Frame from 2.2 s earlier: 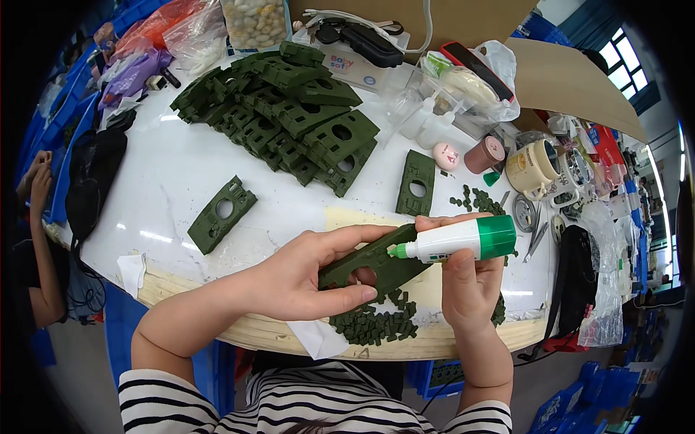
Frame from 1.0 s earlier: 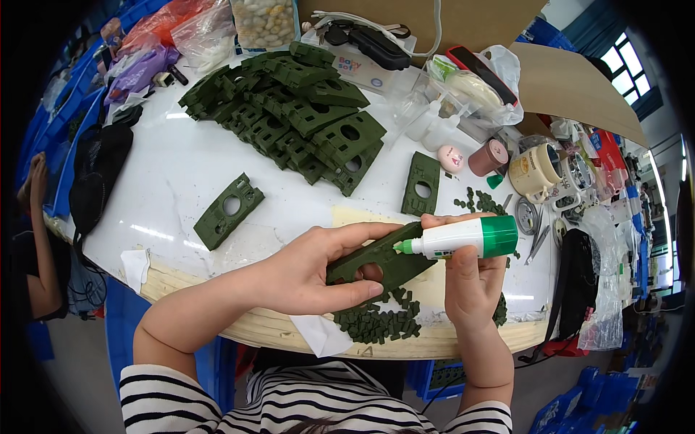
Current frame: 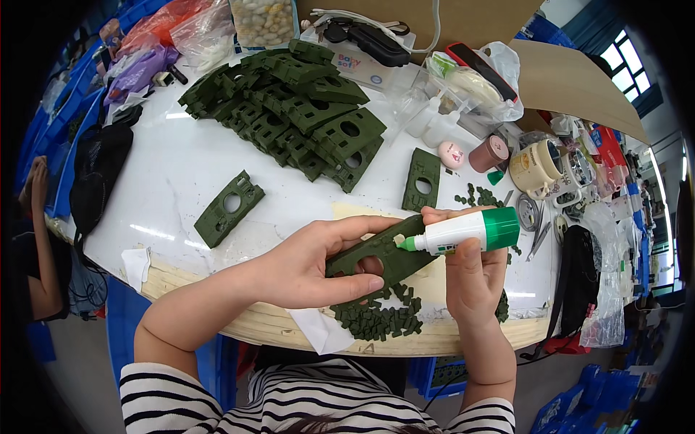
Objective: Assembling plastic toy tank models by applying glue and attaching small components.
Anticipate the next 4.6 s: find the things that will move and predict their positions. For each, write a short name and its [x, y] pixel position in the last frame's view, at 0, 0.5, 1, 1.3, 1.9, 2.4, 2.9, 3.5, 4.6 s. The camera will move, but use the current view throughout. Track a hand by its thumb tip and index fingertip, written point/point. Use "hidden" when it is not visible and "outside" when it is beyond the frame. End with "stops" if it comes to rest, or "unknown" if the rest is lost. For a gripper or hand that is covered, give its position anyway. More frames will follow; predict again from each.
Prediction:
white and green glue bottle: [463, 232] [462, 234] [522, 218] [488, 231] [573, 294] [455, 260] [448, 263] [447, 263] hidden
green plastic tank hull: [380, 257] [380, 258] [368, 198] [367, 185] [376, 191] [387, 212] stops
left hand: [375, 286]/[398, 225] [374, 285]/[399, 223] [364, 221]/[375, 180] [342, 187]/[367, 163] [357, 207]/[370, 176] [371, 233]/[381, 201] [374, 232]/[377, 207] [371, 234]/[380, 204] [372, 228]/[381, 205]
right hand: [469, 243]/[451, 212] [468, 242]/[453, 212] [545, 232]/[513, 196] [506, 248]/[487, 208] [560, 333]/[553, 256] [447, 291]/[445, 236] [430, 291]/[437, 239] [429, 289]/[437, 239] unknown

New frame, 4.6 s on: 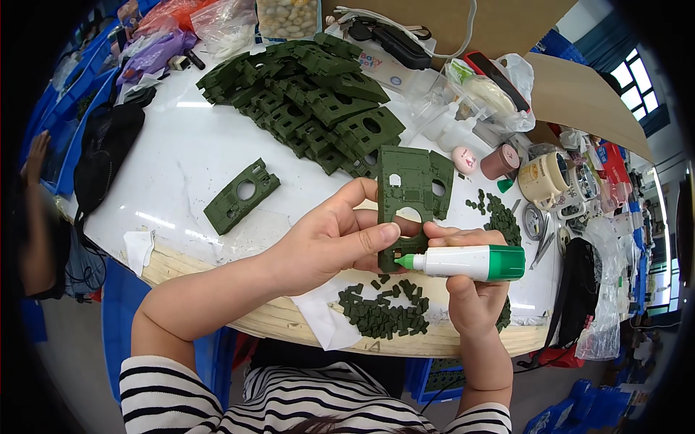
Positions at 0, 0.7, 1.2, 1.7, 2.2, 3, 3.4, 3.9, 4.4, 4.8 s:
white and green glue bottle: hidden [462, 263] [501, 244] [464, 266] [461, 265] [464, 266] [494, 251] [486, 256] stops

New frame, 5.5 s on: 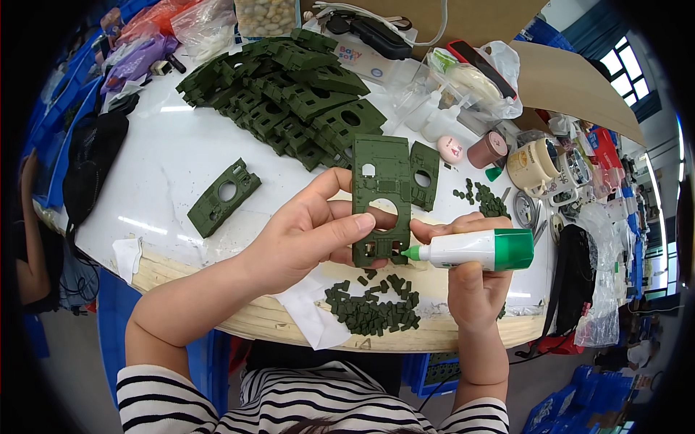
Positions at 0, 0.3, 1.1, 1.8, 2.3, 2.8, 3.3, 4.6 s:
white and green glue bottle: [470, 250] [471, 250] [502, 224] [506, 229] [506, 230] [503, 230] [499, 225] [504, 229]
green plastic tank hull: [381, 201] [381, 201] [320, 163] [184, 172] [181, 181] stops
green plastic tank hull: [224, 197] [224, 197] [224, 197] [224, 197] [223, 198] [221, 212] hidden [212, 195]
left hand: [367, 216]/[376, 184] [368, 215]/[377, 182] [301, 176]/[316, 145] [169, 175]/[172, 157] [226, 216]/[217, 169] [205, 217]/[236, 215] [256, 195]/[261, 177] [332, 179]/[327, 136]
right hand: [460, 268]/[459, 227] [461, 268]/[460, 227] [522, 233]/[494, 203] [519, 240]/[502, 207] [522, 239]/[503, 206] [521, 238]/[500, 206] [516, 234]/[499, 201] [512, 239]/[504, 204]

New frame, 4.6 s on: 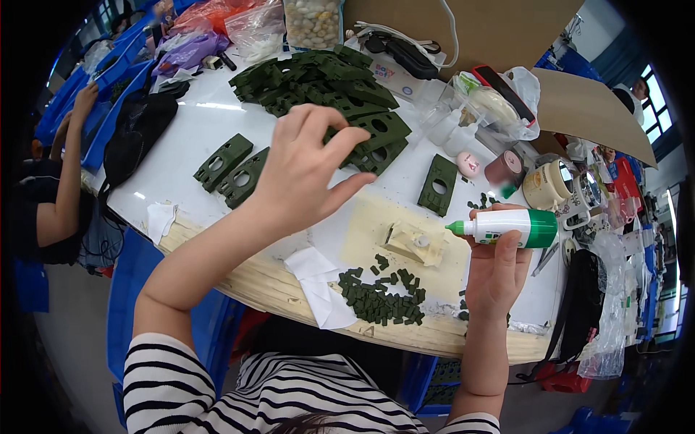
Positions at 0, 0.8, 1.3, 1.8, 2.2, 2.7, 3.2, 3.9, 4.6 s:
white and green glue bottle: [504, 228] [501, 222] [486, 227] [483, 228] [484, 229] [484, 229] [487, 228] [484, 230] [496, 226]
left hand: [356, 174]/[355, 136] [385, 252]/[394, 222] [377, 261]/[389, 191] [381, 258]/[394, 190] [380, 262]/[395, 191] [379, 261]/[392, 184] [381, 260]/[390, 181] [376, 261]/[387, 177] [377, 257]/[382, 165]
right hand: [510, 236]/[505, 206] [508, 231]/[490, 203] [482, 237]/[478, 208] [476, 238]/[480, 209] [479, 240]/[479, 210] [479, 240]/[480, 211] [489, 237]/[481, 209] [477, 239]/[475, 210] [510, 237]/[489, 206]

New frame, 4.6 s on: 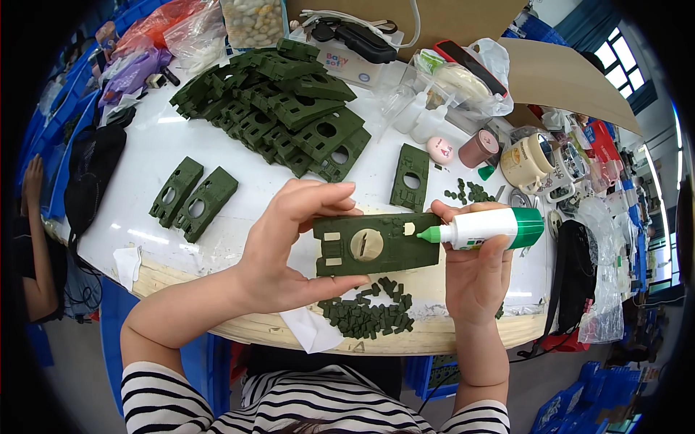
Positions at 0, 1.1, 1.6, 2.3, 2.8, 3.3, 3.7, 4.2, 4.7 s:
white and green glue bottle: [484, 229] [434, 256] [428, 259] [426, 260] [426, 260] [428, 258] [425, 262] [425, 261] [457, 246]
green plastic tank hull: [377, 243] [369, 297] stops
left hand: [354, 278]/[344, 178] [360, 284]/[391, 226] [357, 292]/[390, 233] unknown
right hand: [503, 241]/[475, 204] [424, 281]/[423, 227] [416, 287]/[415, 231] [414, 289]/[409, 235] [414, 289]/[408, 238] [430, 283]/[415, 237] [418, 288]/[411, 239] [413, 288]/[411, 239] [464, 267]/[441, 226]

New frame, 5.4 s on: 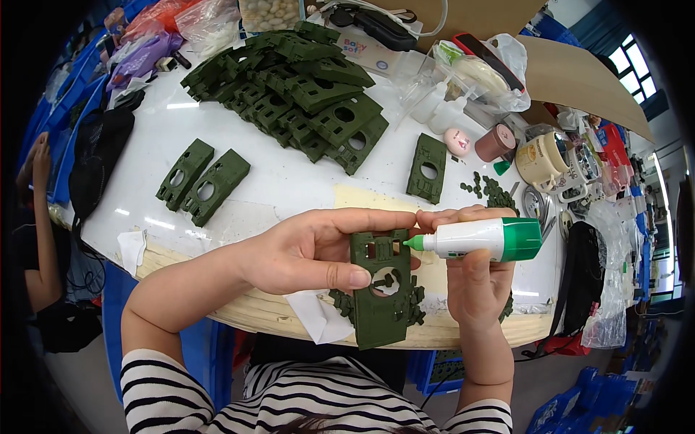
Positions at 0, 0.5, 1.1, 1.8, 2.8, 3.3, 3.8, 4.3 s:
white and green glue bottle: [476, 239] [476, 239] [478, 242] [475, 242] [518, 233] [517, 232] [514, 238] [523, 220]
green plastic tank hull: [381, 289] [381, 289] [380, 289] hidden [252, 225] [248, 215] [238, 194] [238, 194]
green plastic tank hull: [317, 31] [317, 31] [317, 31] [317, 31] [317, 31] [317, 31] [317, 31] [288, 19]
right hand: [473, 254]/[466, 214] [471, 256]/[466, 213] [482, 256]/[465, 215] [476, 256]/[461, 219] [547, 245]/[509, 208] [542, 244]/[507, 208] [536, 252]/[506, 214] [541, 229]/[513, 196]

